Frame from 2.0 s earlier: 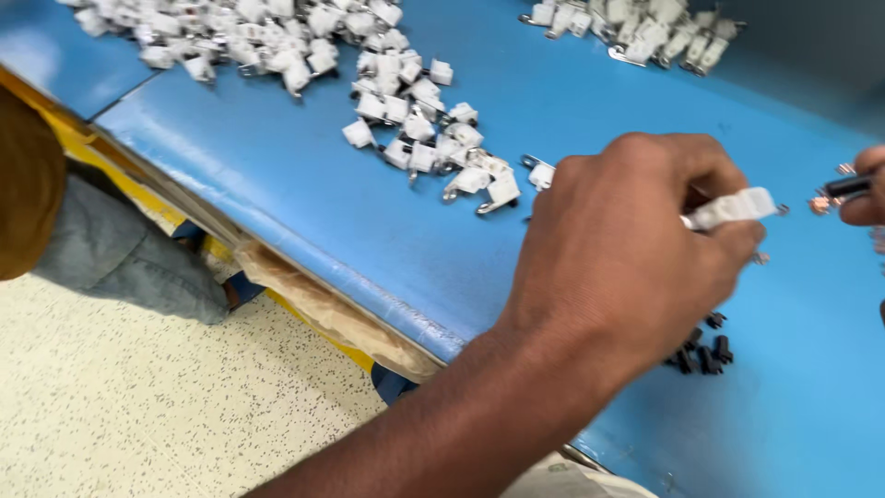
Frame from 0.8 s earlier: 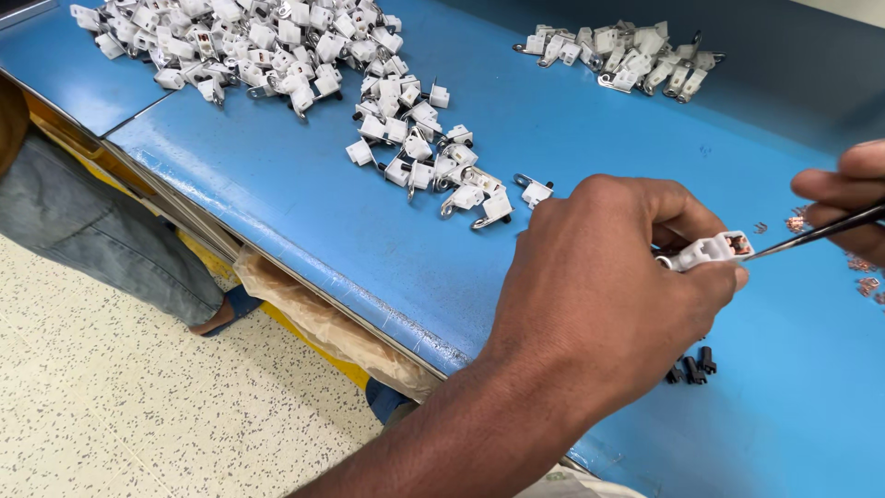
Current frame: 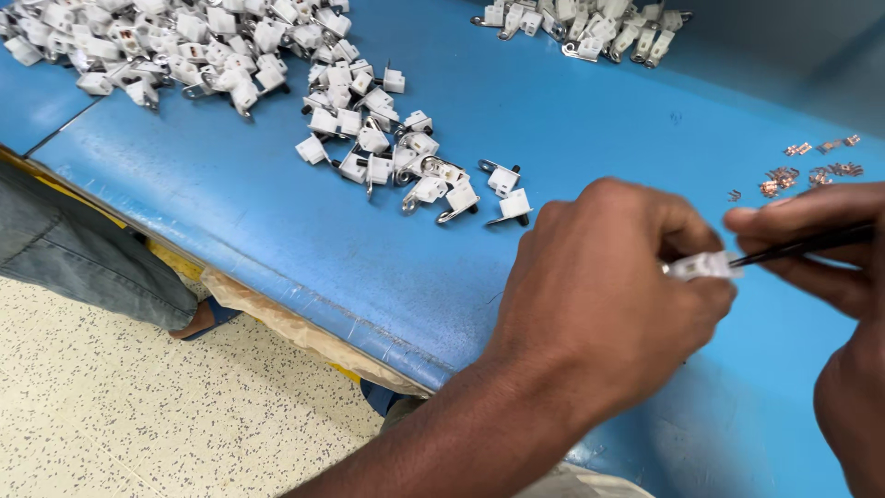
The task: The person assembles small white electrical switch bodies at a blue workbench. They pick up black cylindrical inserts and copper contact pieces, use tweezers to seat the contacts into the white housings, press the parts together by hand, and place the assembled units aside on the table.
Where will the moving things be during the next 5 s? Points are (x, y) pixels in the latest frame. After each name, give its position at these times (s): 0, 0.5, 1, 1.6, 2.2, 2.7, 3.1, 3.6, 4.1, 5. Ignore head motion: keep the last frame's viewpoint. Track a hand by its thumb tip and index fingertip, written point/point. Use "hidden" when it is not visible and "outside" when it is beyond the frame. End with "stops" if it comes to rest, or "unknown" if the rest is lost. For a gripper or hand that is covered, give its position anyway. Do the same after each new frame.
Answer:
dark metal tweezers: (816, 242) (763, 245) (769, 261) (860, 398) (821, 386) (816, 353) (814, 337) (812, 320) (801, 325) (863, 399)
white switch housing: (702, 266) (542, 268) (522, 261) stops
black cylindrical insert: hidden (666, 274) (708, 257) (795, 222) (804, 223) (781, 221) hidden hidden hidden hidden
copper contact piece: hidden hidden hidden (835, 204) (811, 200) hidden hidden hidden (739, 294) (699, 244)
left hand: (717, 297)/(703, 275) (549, 284)/(535, 263) (679, 272)/(662, 256) (769, 221)/(753, 220) (747, 216)/(742, 203) (751, 193)/(722, 199) (749, 232)/(714, 239) (693, 104)/(672, 84) unknown
right hand: (877, 207)/(795, 206) (716, 266)/(735, 264) (726, 279)/(749, 273) (872, 221)/(856, 185) (867, 232)/(854, 200) (801, 232)/(773, 204) (762, 269)/(738, 272) (746, 300)/(754, 295) (749, 305)/(761, 298) (776, 258)/(763, 235)

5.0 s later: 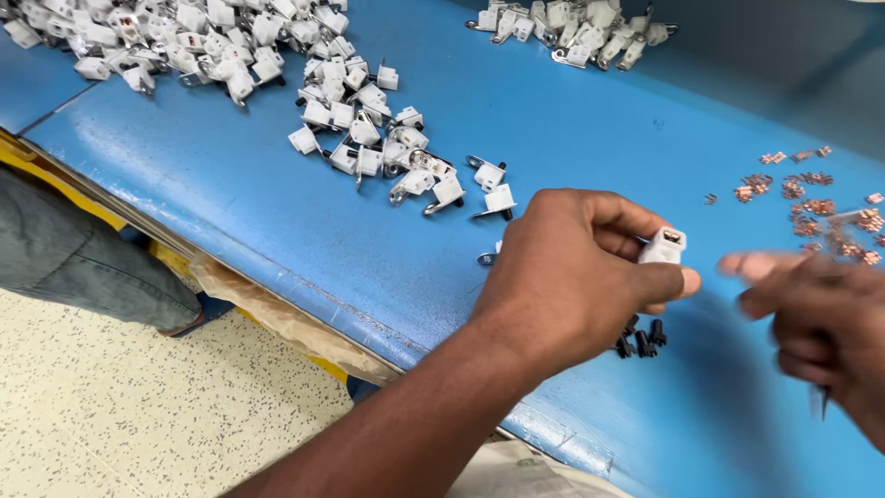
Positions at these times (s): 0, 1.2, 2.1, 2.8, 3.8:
dark metal tweezers: (821, 387) (802, 222) (825, 279) (757, 176) (864, 221)
white switch housing: (664, 249) (697, 265) (662, 231) (491, 220) (490, 223)
left hand: (713, 282)/(677, 243) (723, 312)/(694, 272) (685, 271)/(672, 224) (453, 242)/(492, 208) (671, 240)/(657, 234)
right hand: (744, 252)/(734, 232) (854, 197)/(791, 211) (841, 228)/(817, 229) (716, 199)/(737, 200) (766, 229)/(756, 236)

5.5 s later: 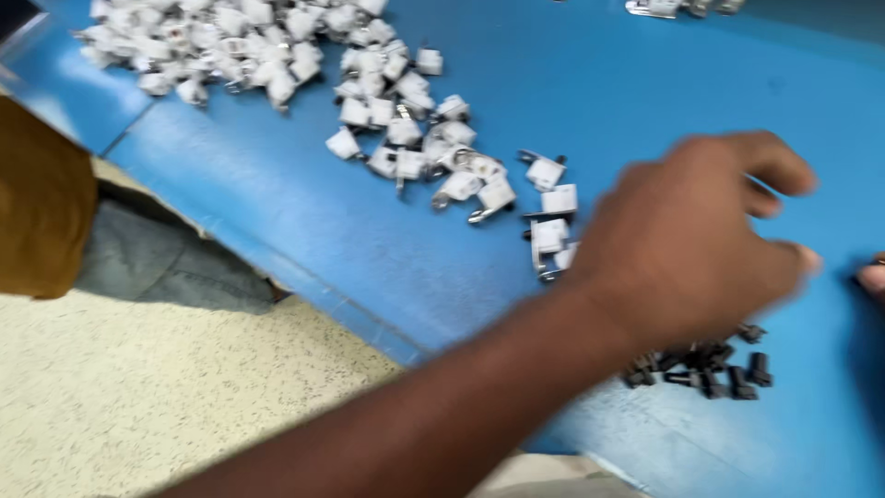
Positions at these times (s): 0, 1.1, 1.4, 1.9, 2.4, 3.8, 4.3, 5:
dark metal tweezers: hidden hidden outside outside outside (875, 123) outside outside
white switch housing: hidden (783, 188) (723, 230) (732, 252) (767, 275) (618, 177) (610, 173) (610, 173)
copper contact piece: hidden hidden (811, 177) (768, 227) (803, 251) hidden hidden hidden
left hand: (792, 268)/(784, 189) (786, 206)/(776, 182) (744, 251)/(731, 227) (741, 276)/(731, 241) (780, 307)/(764, 283) (597, 199)/(615, 153) unknown

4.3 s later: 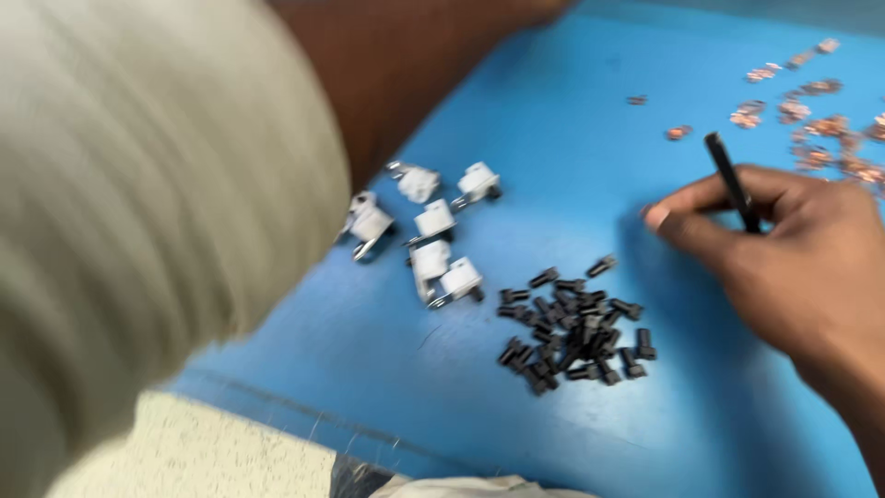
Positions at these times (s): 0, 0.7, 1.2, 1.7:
dark metal tweezers: (733, 184) (784, 245) (854, 230) outside
black cylindrical insert: (600, 266) (600, 266) (634, 263) (695, 259)
copper contact piece: hidden (686, 267) (716, 243) (739, 199)
right hand: (666, 218)/(669, 220) (699, 266)/(706, 262) (754, 245)/(736, 244) (774, 200)/(755, 198)

